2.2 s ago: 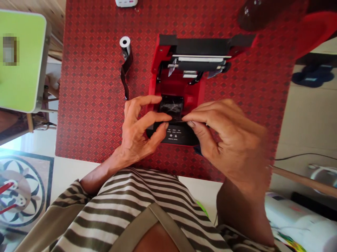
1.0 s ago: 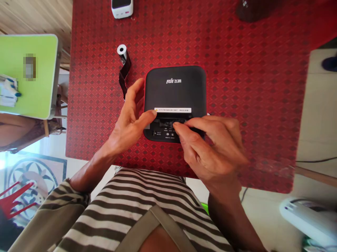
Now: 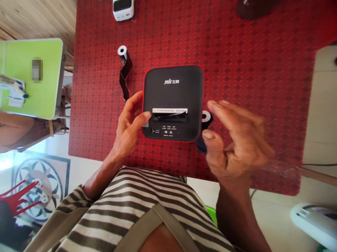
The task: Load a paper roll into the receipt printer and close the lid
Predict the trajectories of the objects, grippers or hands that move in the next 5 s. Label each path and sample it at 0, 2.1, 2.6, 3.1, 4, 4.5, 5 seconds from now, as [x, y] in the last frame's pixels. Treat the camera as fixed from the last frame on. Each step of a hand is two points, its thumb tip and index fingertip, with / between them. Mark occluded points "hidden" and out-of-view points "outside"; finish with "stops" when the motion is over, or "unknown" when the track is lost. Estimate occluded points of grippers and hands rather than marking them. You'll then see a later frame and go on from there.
red and black receipt printer with hinged lid: [173, 103] [172, 92] [171, 91] [172, 94] [172, 95] [172, 94] [170, 92]
black paper roll with white ends: hidden [161, 100] [159, 99] [180, 94] [209, 86] stops
black paper roll with white ends: [205, 119] [205, 119] [205, 119] [205, 119] [205, 119] [209, 117] [166, 103]
left hand: [148, 112]/[144, 93] [147, 126]/[143, 98] [148, 126]/[144, 97] [144, 125]/[142, 97] [143, 126]/[142, 97] [144, 126]/[143, 97] [148, 125]/[144, 97]
right hand: [201, 130]/[206, 103] [167, 103]/[163, 105] [167, 105]/[162, 104] unknown

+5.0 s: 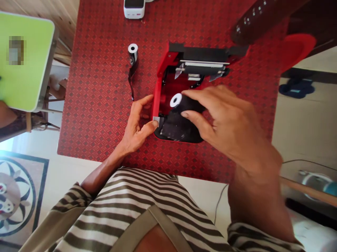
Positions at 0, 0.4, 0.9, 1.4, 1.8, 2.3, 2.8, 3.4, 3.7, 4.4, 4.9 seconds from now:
red and black receipt printer with hinged lid: [182, 94] [182, 95] [181, 94] [182, 95] [183, 96] [186, 97] [187, 103] [184, 105] stops
black paper roll with white ends: [185, 104] [175, 100] [174, 101] [176, 104] [178, 104] [180, 106] hidden hidden hidden hidden hidden
left hand: [156, 125]/[152, 97] [156, 126]/[153, 97] [156, 126]/[152, 96] [154, 124]/[152, 97] [148, 110]/[146, 85] [173, 8]/[168, 64] [167, 101]/[161, 72] [164, 112]/[156, 78] [164, 112]/[158, 82] [158, 121]/[155, 102] [160, 115]/[157, 99]
right hand: [187, 111]/[174, 102] [175, 101]/[168, 102] [171, 100]/[167, 103] [178, 119]/[169, 118] [186, 113]/[176, 120] [189, 118]/[180, 121] [189, 130]/[174, 125] [198, 127]/[194, 113] [198, 130]/[204, 106] [199, 140]/[203, 119] [197, 139]/[198, 123]

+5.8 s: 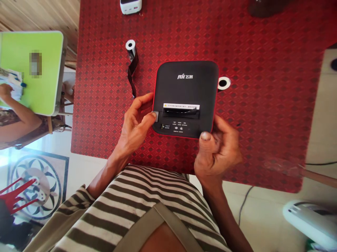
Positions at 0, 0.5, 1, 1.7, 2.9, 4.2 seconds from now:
red and black receipt printer with hinged lid: [185, 99] [184, 89] [181, 87] [181, 87] [184, 88] [185, 88]
black paper roll with white ends: [223, 83] [223, 83] [223, 83] [223, 83] [223, 83] [297, 71]
black paper roll with white ends: hidden [177, 101] [175, 97] [187, 100] [212, 121] [215, 119]
left hand: [158, 110]/[155, 96] [154, 112]/[154, 96] [143, 108]/[153, 100] [146, 107]/[153, 99] [150, 104]/[152, 100] [150, 105]/[153, 99]
right hand: [201, 134]/[207, 115] [217, 121]/[217, 103] [169, 100]/[172, 100] [185, 106]/[180, 100] [199, 124]/[197, 107] [250, 87]/[264, 75]

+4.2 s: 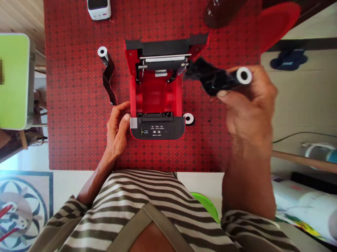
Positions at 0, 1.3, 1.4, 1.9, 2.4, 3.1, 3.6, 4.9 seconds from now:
red and black receipt printer with hinged lid: [157, 94] [152, 95] [153, 94] [153, 94] [152, 95] [157, 102] stops
black paper roll with white ends: [239, 78] [153, 101] [155, 100] [154, 101] [148, 103] [155, 109] hidden hidden
left hand: [127, 112]/[132, 106] [129, 117]/[135, 108] [130, 117]/[135, 108] [129, 117]/[135, 108] [126, 116]/[130, 107] [138, 75]/[136, 58] [139, 110]/[134, 88] [134, 125]/[131, 97]
right hand: [210, 90]/[219, 80] [157, 103]/[152, 108] [156, 102]/[154, 107] [158, 101]/[151, 105] [157, 121]/[142, 126] [164, 124]/[153, 125] [165, 123]/[156, 118] [160, 143]/[192, 116]

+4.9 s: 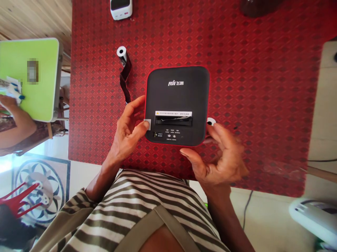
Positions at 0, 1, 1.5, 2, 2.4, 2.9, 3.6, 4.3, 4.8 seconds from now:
red and black receipt printer with hinged lid: [176, 105] [175, 105] [176, 97] [173, 94] [174, 93] stops
black paper roll with white ends: hidden [171, 107] [171, 107] [166, 105] [167, 101] [166, 97] [264, 90] [218, 83] [213, 86]
right hand: [174, 148]/[216, 122] [172, 143]/[212, 121] [196, 110]/[185, 104] [174, 102]/[169, 105] [170, 92]/[161, 98] [169, 99]/[163, 98] [242, 105]/[249, 90] [202, 89]/[213, 83] [214, 111]/[220, 100]

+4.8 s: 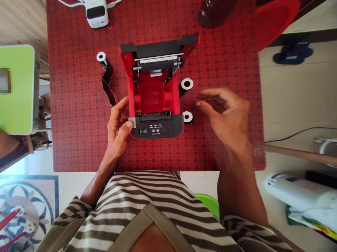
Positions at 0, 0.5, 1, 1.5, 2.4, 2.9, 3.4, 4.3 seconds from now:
black paper roll with white ends: [187, 118] [197, 116] [168, 107] [150, 101] [144, 102] [146, 101] stops
left hand: [130, 122]/[130, 99] [130, 123]/[130, 100] [132, 123]/[131, 101] [134, 124]/[132, 102] [134, 124]/[132, 102] [135, 125]/[131, 102] [134, 125]/[131, 102] [131, 136]/[127, 102]
right hand: [190, 106]/[193, 96] [180, 120]/[185, 113] [169, 122]/[161, 108] [155, 104]/[151, 105] [155, 112]/[144, 112] [156, 111]/[148, 120] [157, 105]/[149, 118] [163, 112]/[153, 123]

